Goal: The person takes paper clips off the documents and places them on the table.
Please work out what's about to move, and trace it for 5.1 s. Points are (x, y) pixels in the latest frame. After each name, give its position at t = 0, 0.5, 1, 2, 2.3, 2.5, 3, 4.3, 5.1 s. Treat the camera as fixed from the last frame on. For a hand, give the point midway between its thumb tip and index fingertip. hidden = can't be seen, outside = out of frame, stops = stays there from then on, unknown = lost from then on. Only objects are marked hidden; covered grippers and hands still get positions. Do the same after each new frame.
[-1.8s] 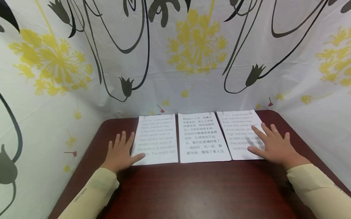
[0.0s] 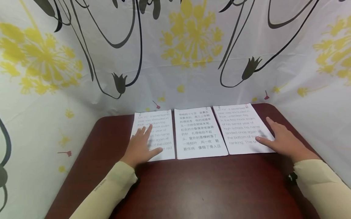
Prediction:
left hand: (160, 136) (175, 133) (190, 130) (220, 126) (227, 125) (232, 125) (238, 127) stops
right hand: (266, 127) (268, 127) (270, 127) (271, 128) (271, 128) (272, 128) (273, 128) (273, 127) (275, 130)

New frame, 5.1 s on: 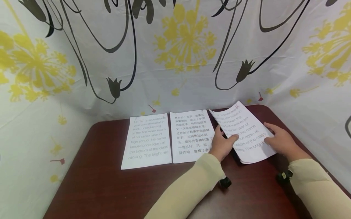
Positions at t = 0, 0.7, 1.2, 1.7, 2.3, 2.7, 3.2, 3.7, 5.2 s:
stack of printed English pages: (242, 132) (242, 127) (237, 125) (228, 124) (217, 122) (207, 124) (196, 128) (187, 131) (186, 136)
pink paper clip: (237, 105) (237, 98) (238, 92) (231, 87) (223, 83) (213, 85) (204, 89) (201, 91) (207, 100)
dark red paper clip: (214, 113) (212, 114) (208, 106) (198, 100) (188, 94) (178, 95) (168, 96) (161, 98) (161, 104)
left hand: (232, 128) (228, 126) (213, 122) (202, 114) (190, 107) (178, 104) (168, 107) (160, 110) (160, 117)
right hand: (270, 131) (273, 129) (270, 129) (262, 127) (250, 128) (239, 132) (228, 137) (222, 138) (216, 134)

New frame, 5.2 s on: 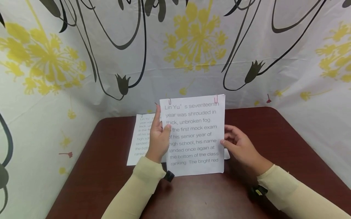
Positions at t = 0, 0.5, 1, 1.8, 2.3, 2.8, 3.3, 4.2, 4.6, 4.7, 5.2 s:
right hand: (223, 134) (224, 109) (221, 97) (218, 100) stops

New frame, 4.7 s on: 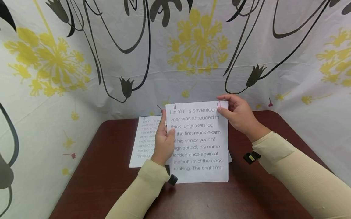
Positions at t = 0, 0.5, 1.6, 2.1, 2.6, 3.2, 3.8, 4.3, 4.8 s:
pink paper clip: (219, 104) (219, 104) (219, 103) (219, 102) (220, 99) (223, 99) (234, 102) (239, 111) (240, 120)
right hand: (220, 103) (219, 103) (219, 102) (220, 100) (221, 99) (224, 99) (235, 102) (240, 111) (242, 121)

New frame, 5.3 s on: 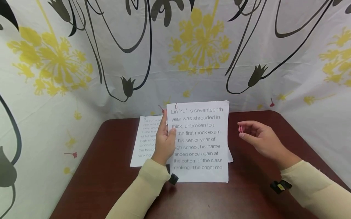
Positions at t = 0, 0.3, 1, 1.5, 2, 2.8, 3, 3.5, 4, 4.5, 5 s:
pink paper clip: (240, 130) (242, 133) (241, 140) (239, 147) (237, 155) (236, 161) (236, 163) (236, 167) (237, 170) stops
right hand: (242, 130) (243, 134) (242, 141) (240, 148) (239, 155) (237, 162) (237, 163) (237, 169) (238, 171) (238, 145) (236, 125)

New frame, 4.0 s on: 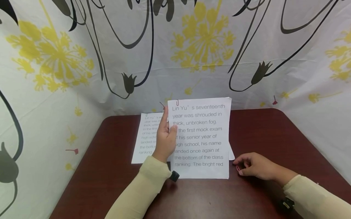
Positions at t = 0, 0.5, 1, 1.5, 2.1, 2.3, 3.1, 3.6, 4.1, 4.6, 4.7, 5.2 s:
right hand: (239, 169) (240, 143) (239, 123) (221, 112) (199, 108) (193, 105) (184, 104) stops

